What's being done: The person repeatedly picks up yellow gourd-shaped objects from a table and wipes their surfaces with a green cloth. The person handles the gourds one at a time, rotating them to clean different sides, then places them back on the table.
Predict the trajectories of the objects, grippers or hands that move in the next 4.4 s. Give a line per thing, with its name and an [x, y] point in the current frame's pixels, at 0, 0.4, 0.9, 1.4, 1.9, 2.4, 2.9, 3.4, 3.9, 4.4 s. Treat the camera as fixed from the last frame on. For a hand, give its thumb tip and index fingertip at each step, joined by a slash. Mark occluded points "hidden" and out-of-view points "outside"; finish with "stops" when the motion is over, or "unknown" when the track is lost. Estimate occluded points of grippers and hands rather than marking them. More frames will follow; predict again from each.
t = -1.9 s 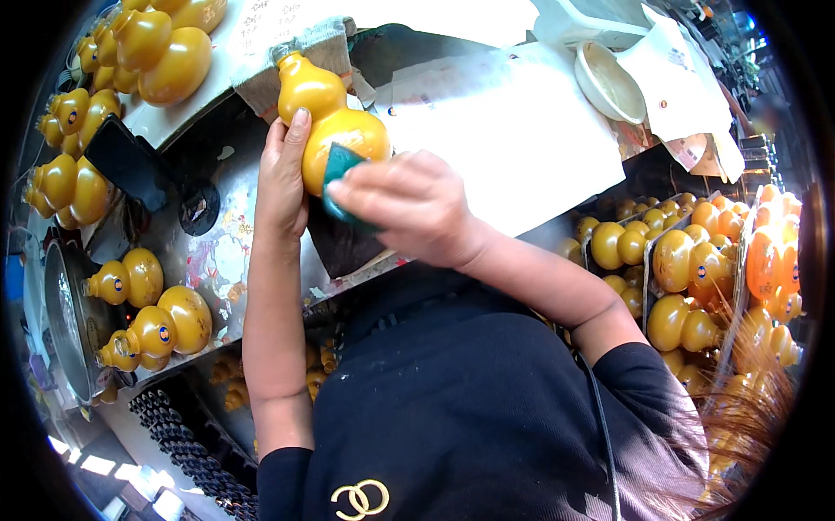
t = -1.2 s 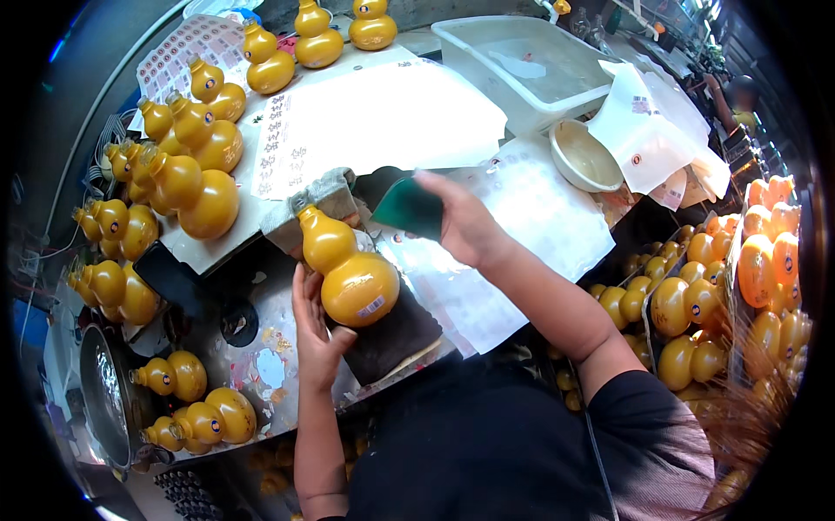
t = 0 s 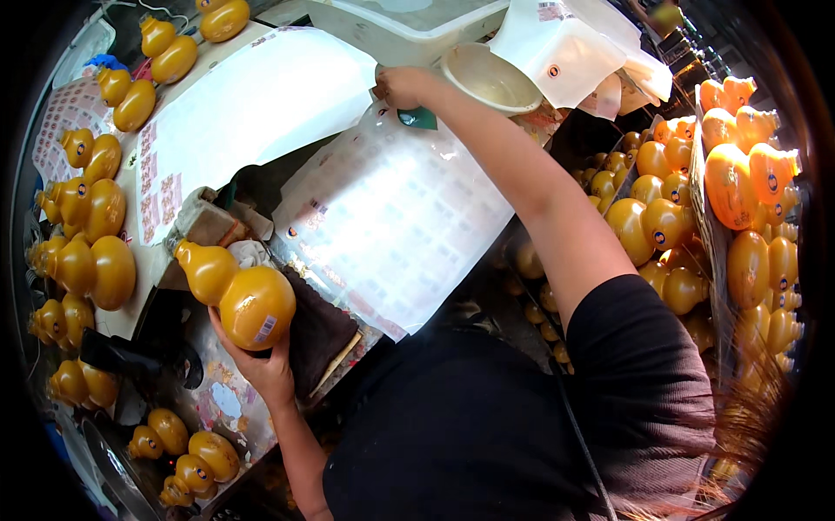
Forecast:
green plastic scraper card: [417, 119] [420, 112] [422, 117] [414, 172] [332, 250] [286, 247] [311, 271] [305, 280] [303, 285] [301, 286]
round blue logo decal: [382, 112] [381, 112] [379, 103] [367, 139] [246, 253] [222, 284] [226, 277] [220, 275] stops
right hand: [388, 104]/[383, 97] [380, 108]/[383, 103] [379, 102]/[379, 102] [369, 138]/[370, 141] [251, 257]/[227, 245] [222, 285]/[185, 280] [214, 256]/[236, 255] [218, 280]/[236, 259] stops

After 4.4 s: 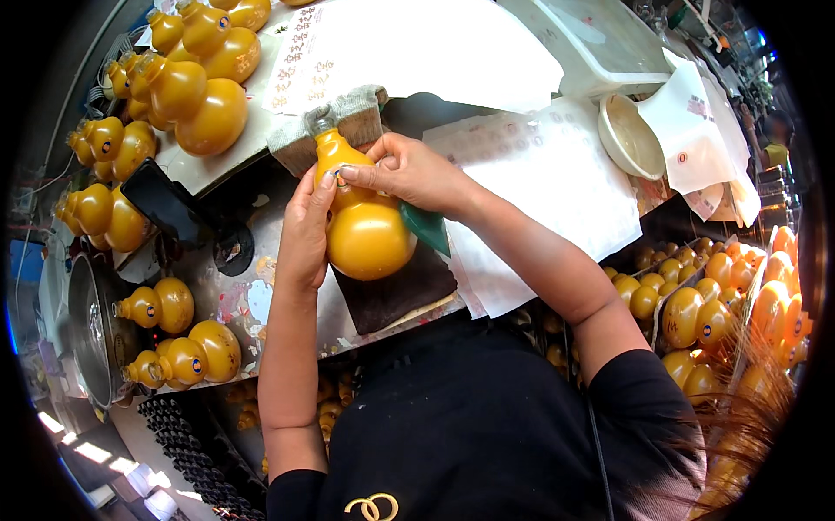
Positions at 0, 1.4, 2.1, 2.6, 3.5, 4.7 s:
green plastic scraper card: [425, 227] [429, 224] [430, 223] [439, 221] [439, 224] [545, 253]
round blue logo decal: hidden hidden hidden hidden [363, 171] [452, 240]
right hand: [346, 175]/[369, 169] [348, 184]/[364, 176] [350, 161]/[365, 179] [357, 171]/[360, 177] [372, 173]/[367, 161] [498, 225]/[491, 199]

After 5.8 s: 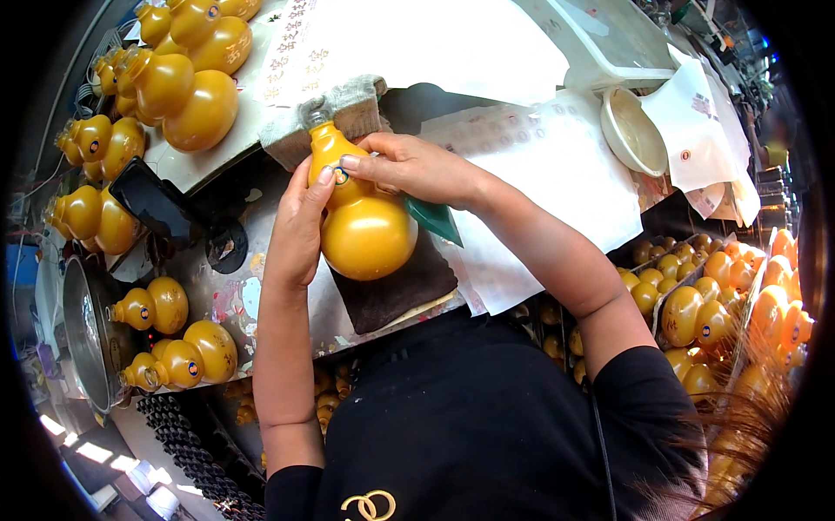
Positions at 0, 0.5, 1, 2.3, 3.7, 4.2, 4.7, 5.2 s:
green plastic scraper card: [434, 219] [437, 218] [428, 224] [424, 224] [367, 147] [370, 141] [341, 127] [357, 202]
left hand: [328, 169]/[337, 150] [314, 165]/[333, 148] [316, 162]/[335, 148] [314, 159]/[336, 151] [318, 171]/[331, 148] [326, 169]/[327, 147] [361, 177]/[337, 148] [311, 172]/[329, 145]
right hand: [346, 166]/[351, 167] [345, 163]/[352, 168] [340, 160]/[353, 168] [338, 152]/[361, 166] [358, 162]/[381, 125] [364, 159]/[384, 122] [335, 133]/[329, 100] [383, 206]/[352, 204]

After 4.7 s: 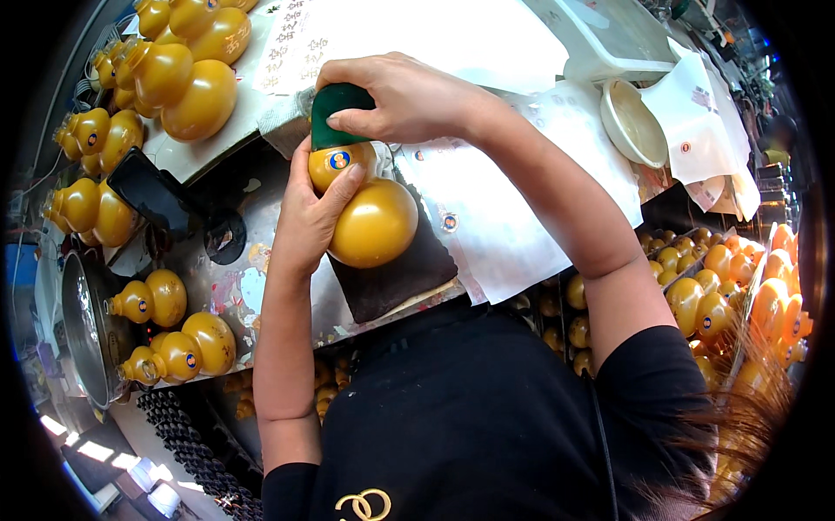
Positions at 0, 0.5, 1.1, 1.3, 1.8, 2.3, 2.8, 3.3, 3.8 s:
green plastic scraper card: [339, 115] [355, 188] [368, 136] [344, 125] [475, 145] [520, 245] [515, 284] [502, 345] [457, 342]
clear decal with barcode: hidden hidden hidden hidden hidden hidden [533, 261] [451, 206] [369, 243]
left hand: [360, 164]/[335, 136] [309, 160]/[327, 134] [335, 163]/[328, 135] [336, 168]/[329, 138] [329, 127]/[337, 136] [266, 178]/[279, 163] [254, 234]/[266, 206] [375, 272]/[305, 204] [353, 231]/[315, 184]
right hand: [333, 120]/[327, 88] [382, 193]/[350, 190] [364, 139]/[353, 105] [337, 129]/[324, 101] [461, 101]/[456, 112] [514, 200]/[499, 173] [546, 280]/[539, 251] [460, 287]/[453, 204] [408, 280]/[416, 198]

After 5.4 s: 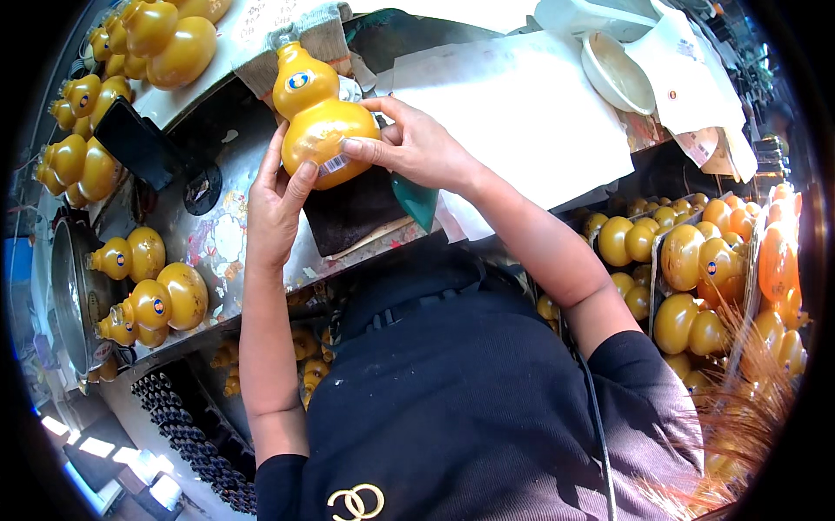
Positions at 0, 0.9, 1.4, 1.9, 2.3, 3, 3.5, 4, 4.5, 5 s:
green plastic scraper card: [415, 199] [412, 202] [413, 203] [365, 164] [401, 163] [417, 159] [416, 180] [415, 190] [408, 195] [407, 192]
left hand: [315, 161]/[289, 124] [315, 160]/[289, 123] [323, 167]/[292, 123] [317, 157]/[295, 119] [317, 153]/[298, 121] [307, 128]/[296, 112] [310, 139]/[291, 113] [292, 137]/[293, 113] [298, 119]/[295, 107] [272, 132]/[288, 113]
right hand: [345, 153]/[362, 117] [344, 155]/[366, 115] [348, 155]/[368, 121] [365, 176]/[378, 148] [397, 152]/[410, 145] [326, 122]/[357, 111] [342, 123]/[362, 107] [349, 129]/[358, 109] [339, 114]/[362, 113] [354, 101]/[361, 115]

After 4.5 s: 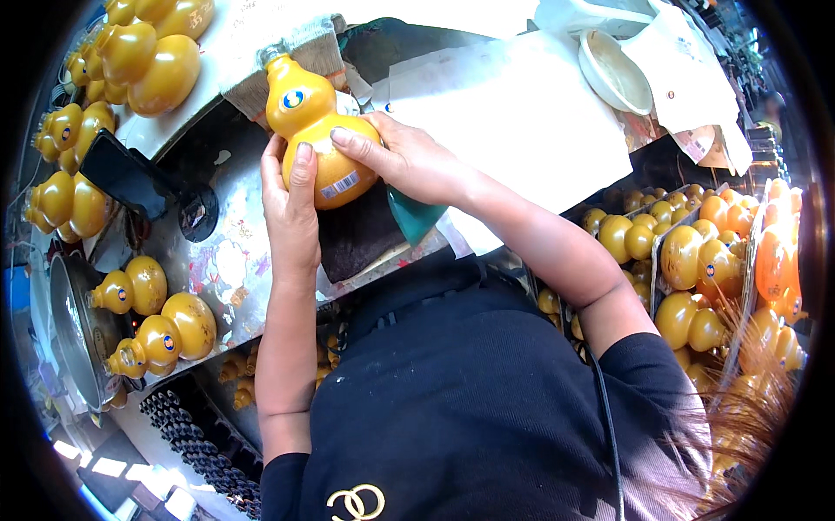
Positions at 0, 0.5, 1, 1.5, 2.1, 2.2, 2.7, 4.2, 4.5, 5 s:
green plastic scraper card: [415, 215] [414, 212] [421, 221] [422, 221] [379, 172] [340, 200] [377, 168] [336, 93] [329, 116] [360, 122]
left hand: [298, 146]/[291, 126] [270, 159]/[283, 132] [303, 178]/[285, 138] [325, 190]/[285, 135] [294, 161]/[292, 129] [296, 159]/[296, 128] [305, 155]/[288, 130] [284, 151]/[286, 129] [278, 155]/[285, 128] [309, 139]/[286, 118]
right hand: [341, 138]/[360, 128] [356, 124]/[360, 131] [355, 154]/[357, 128] [358, 160]/[354, 126] [394, 186]/[384, 167] [375, 216]/[357, 211] [371, 185]/[393, 147] [331, 115]/[328, 78] [318, 122]/[317, 83] [345, 115]/[355, 89]

